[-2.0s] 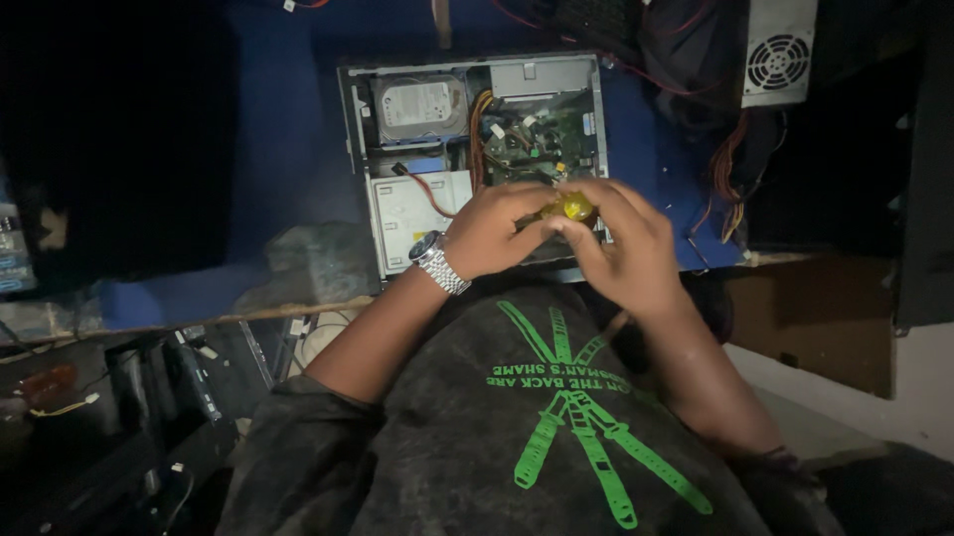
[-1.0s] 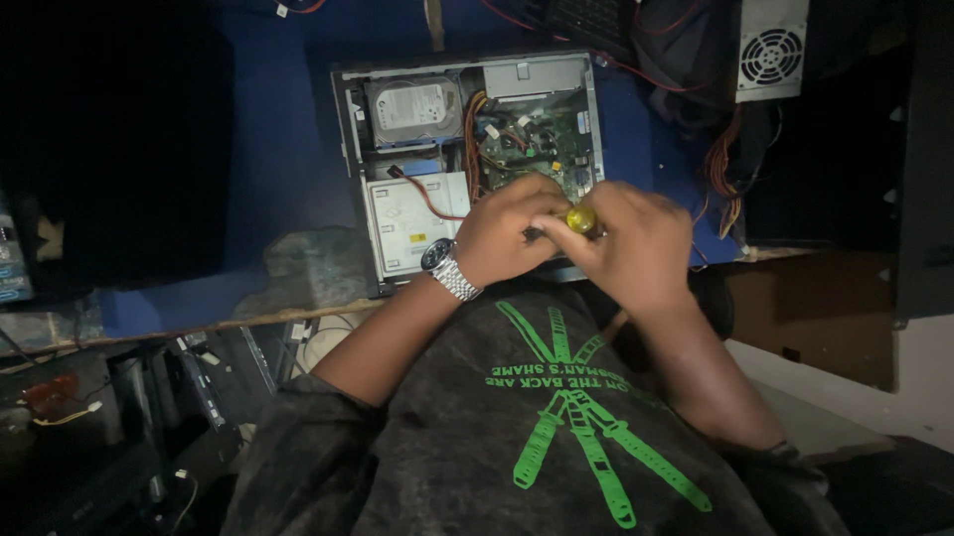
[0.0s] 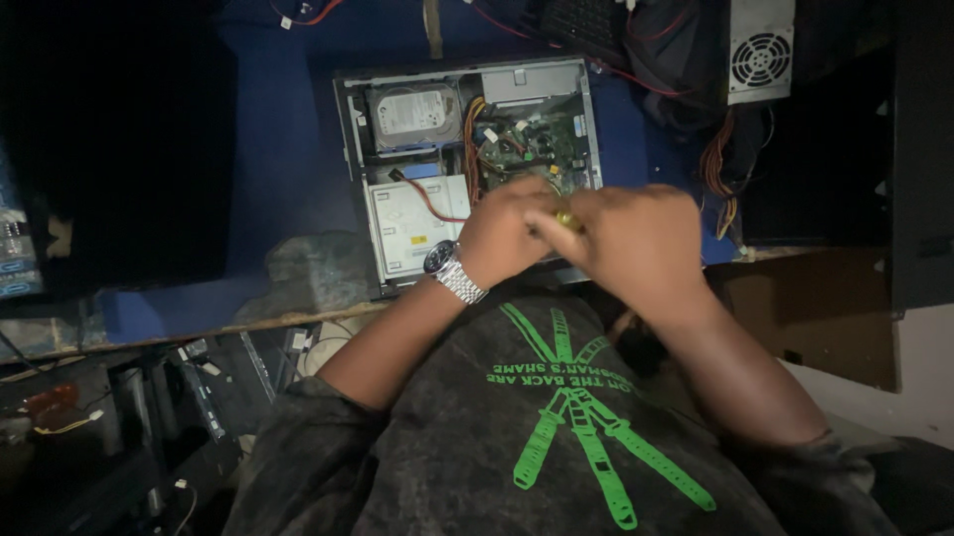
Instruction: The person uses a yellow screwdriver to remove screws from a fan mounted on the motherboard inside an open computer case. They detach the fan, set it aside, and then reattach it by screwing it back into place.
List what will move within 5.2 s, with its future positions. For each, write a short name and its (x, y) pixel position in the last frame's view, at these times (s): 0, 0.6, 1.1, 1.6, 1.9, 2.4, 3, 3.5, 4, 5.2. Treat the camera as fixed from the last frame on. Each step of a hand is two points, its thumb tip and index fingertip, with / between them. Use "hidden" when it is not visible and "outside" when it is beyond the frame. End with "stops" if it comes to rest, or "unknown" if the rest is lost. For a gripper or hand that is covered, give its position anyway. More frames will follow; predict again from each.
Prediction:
yellow-handled screwdriver: (566, 220) (550, 207) (557, 202) (554, 202) (566, 219) (568, 218) (561, 209) (579, 208) (567, 200) (561, 229)
left hand: (565, 233)/(570, 208) (556, 224)/(555, 201) (551, 223)/(557, 188) (549, 230)/(553, 172) (562, 230)/(562, 205) (569, 233)/(569, 204) (556, 232)/(570, 175) (565, 221)/(544, 177) (548, 238)/(560, 191) (550, 232)/(535, 204)
right hand: (538, 226)/(579, 214) (559, 239)/(562, 207) (562, 249)/(558, 216) (570, 235)/(557, 201) (547, 203)/(579, 202) (546, 215)/(581, 215) (561, 228)/(568, 209) (546, 213)/(598, 206) (543, 182)/(584, 196) (555, 243)/(542, 205)

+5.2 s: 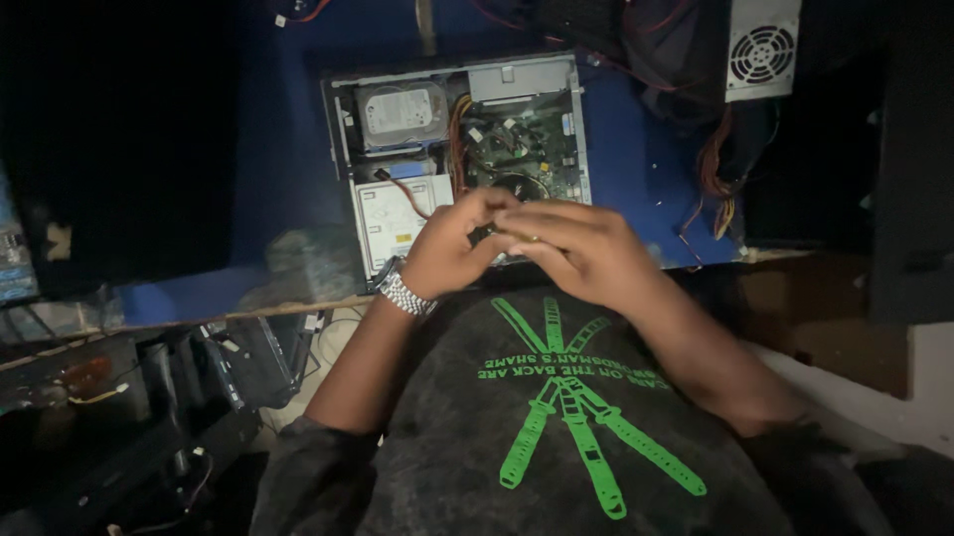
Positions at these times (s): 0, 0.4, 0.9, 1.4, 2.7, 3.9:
yellow-handled screwdriver: (525, 237) (519, 249) (513, 240) (511, 234) (595, 219) (587, 221)
left hand: (519, 238)/(504, 210) (514, 246)/(505, 229) (513, 249)/(514, 223) (510, 250)/(513, 216) (589, 233)/(582, 207) (580, 235)/(576, 213)
right hand: (513, 252)/(498, 216) (502, 270)/(498, 246) (485, 252)/(518, 229) (489, 245)/(512, 217) (591, 236)/(593, 190) (587, 238)/(588, 194)

